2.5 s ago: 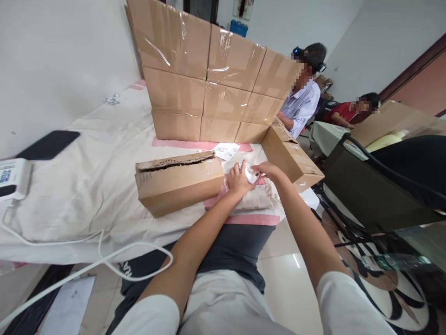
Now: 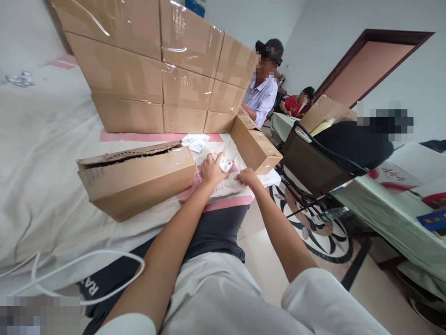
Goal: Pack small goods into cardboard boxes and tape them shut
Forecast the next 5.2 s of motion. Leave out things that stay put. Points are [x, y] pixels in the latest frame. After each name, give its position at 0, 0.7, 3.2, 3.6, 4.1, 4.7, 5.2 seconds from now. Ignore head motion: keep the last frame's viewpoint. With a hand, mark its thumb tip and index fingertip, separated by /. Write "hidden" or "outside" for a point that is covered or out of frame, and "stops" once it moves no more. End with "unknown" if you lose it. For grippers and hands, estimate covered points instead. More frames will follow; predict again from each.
white tape dispenser: [225, 164] [221, 158] [200, 149] [209, 154] [213, 157] [223, 159] [223, 159]
strip of clear tape: [233, 174] [229, 170] hidden [227, 168] [229, 169] [231, 165] [231, 164]
left hand: [227, 174]/[221, 154] [227, 167]/[217, 149] [211, 153]/[196, 141] [215, 162]/[201, 141] [213, 166]/[207, 148] [225, 156]/[225, 158] [228, 159]/[228, 157]

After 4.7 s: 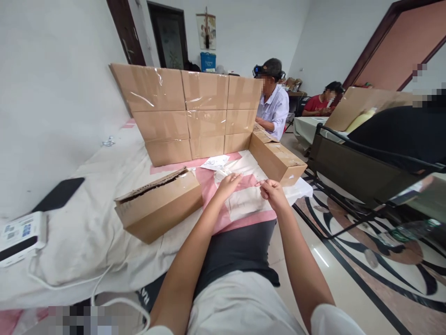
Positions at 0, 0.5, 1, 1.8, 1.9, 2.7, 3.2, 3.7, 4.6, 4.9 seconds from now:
cardboard box with torn top seam: [160, 203] [160, 203] [160, 203] [160, 203] [160, 203] [172, 210] [172, 211] [172, 211] [171, 205] [171, 206]
strip of clear tape: [249, 181] [245, 182] [191, 186] [169, 190] [169, 189] [179, 188] [180, 190] [176, 191] [170, 190] [165, 190]
left hand: [242, 174]/[243, 175] [241, 178]/[241, 176] [179, 175]/[180, 173] [162, 177]/[161, 175] [162, 178]/[161, 175] [169, 184]/[170, 180] [164, 186]/[162, 181] [159, 190]/[160, 184] [154, 187]/[151, 183] [153, 190]/[147, 185]
right hand: [260, 181]/[272, 192] [249, 187]/[266, 201] [197, 196]/[211, 209] [175, 199]/[178, 207] [175, 200]/[178, 207] [186, 200]/[185, 184] [189, 197]/[193, 177] [190, 198]/[195, 177] [193, 201]/[186, 185] [191, 203]/[184, 188]

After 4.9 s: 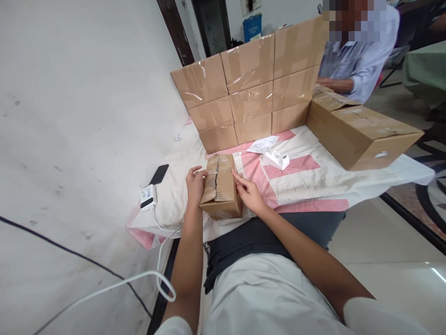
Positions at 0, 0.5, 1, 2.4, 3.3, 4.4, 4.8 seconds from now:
cardboard box with torn top seam: [221, 186] [222, 187] [222, 187] [222, 186] [211, 179] stops
left hand: [206, 172]/[203, 168] [203, 174]/[206, 169] [205, 176]/[205, 170] [205, 179]/[206, 183] [222, 176]/[225, 155] unknown
right hand: [236, 185]/[231, 171] [237, 184]/[231, 170] [238, 185]/[232, 172] [240, 186]/[234, 173] [272, 140]/[268, 141] [258, 143]/[257, 145] [259, 138]/[255, 136]

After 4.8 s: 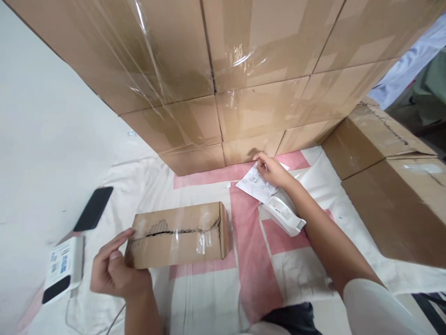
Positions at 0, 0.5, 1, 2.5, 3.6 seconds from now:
cardboard box with torn top seam: [178, 235] [176, 236] [175, 237] [173, 247] [175, 245]
strip of clear tape: [176, 236] [174, 237] [167, 236] stops
small white sticker: hidden [250, 173] [241, 228] [237, 246] [232, 247]
left hand: [123, 250]/[128, 239] [117, 253]/[131, 236] [117, 255]/[133, 231] [123, 251]/[138, 227] [125, 250]/[140, 231]
right hand: [258, 168]/[253, 162] [251, 184]/[247, 170] [238, 224]/[239, 226] [235, 256]/[241, 262] [234, 244]/[243, 253]

